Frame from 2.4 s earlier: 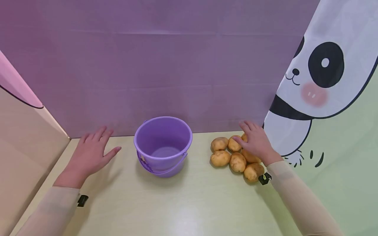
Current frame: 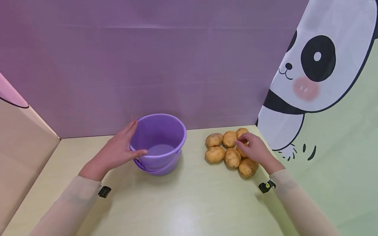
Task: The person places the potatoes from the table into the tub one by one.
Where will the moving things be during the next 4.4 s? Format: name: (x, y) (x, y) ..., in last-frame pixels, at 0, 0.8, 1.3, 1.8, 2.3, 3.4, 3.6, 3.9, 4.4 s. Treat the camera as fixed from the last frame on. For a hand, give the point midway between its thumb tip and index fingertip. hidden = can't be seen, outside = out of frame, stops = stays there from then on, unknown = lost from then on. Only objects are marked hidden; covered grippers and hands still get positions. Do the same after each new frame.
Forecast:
round yellow potato: (248, 168) (248, 168) (247, 166) (246, 166) (246, 156) (213, 131) (205, 128) (192, 124) (176, 122)
right hand: (230, 142) (238, 155) (237, 164) (235, 165) (235, 155) (202, 132) (194, 129) (182, 125) (166, 124)

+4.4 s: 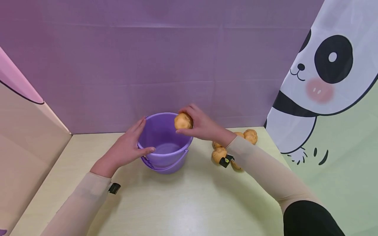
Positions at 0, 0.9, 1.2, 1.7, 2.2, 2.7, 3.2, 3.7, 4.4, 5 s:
round yellow potato: (184, 122) (170, 126) (168, 127) (177, 147) stops
right hand: (173, 123) (159, 127) (158, 127) (157, 127) (166, 123) (190, 122) (216, 129) (234, 136) (245, 144) (244, 147)

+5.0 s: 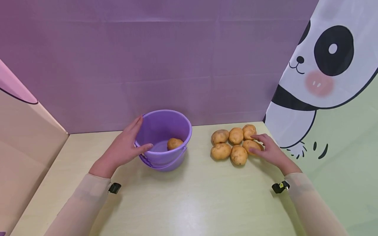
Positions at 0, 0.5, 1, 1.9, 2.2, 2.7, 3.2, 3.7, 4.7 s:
oblong yellow potato: (252, 147) (252, 147) (252, 147) (255, 141) (254, 140) (248, 136) (239, 130) (231, 126) (208, 118)
right hand: (243, 143) (241, 145) (241, 146) (243, 139) (241, 138) (235, 134) (227, 130) (219, 126) (196, 118)

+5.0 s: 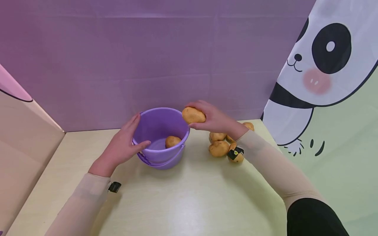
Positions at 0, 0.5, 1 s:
oblong yellow potato: (194, 115) (179, 119) (170, 119)
right hand: (182, 118) (168, 121) (159, 121)

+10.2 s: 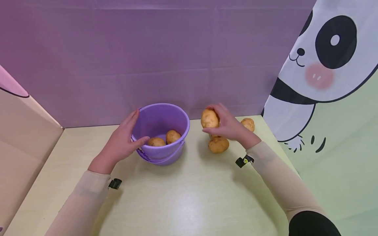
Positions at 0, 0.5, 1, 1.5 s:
plump speckled potato: (210, 119) (202, 114) (191, 111) (179, 112)
right hand: (199, 120) (191, 115) (181, 113) (169, 114)

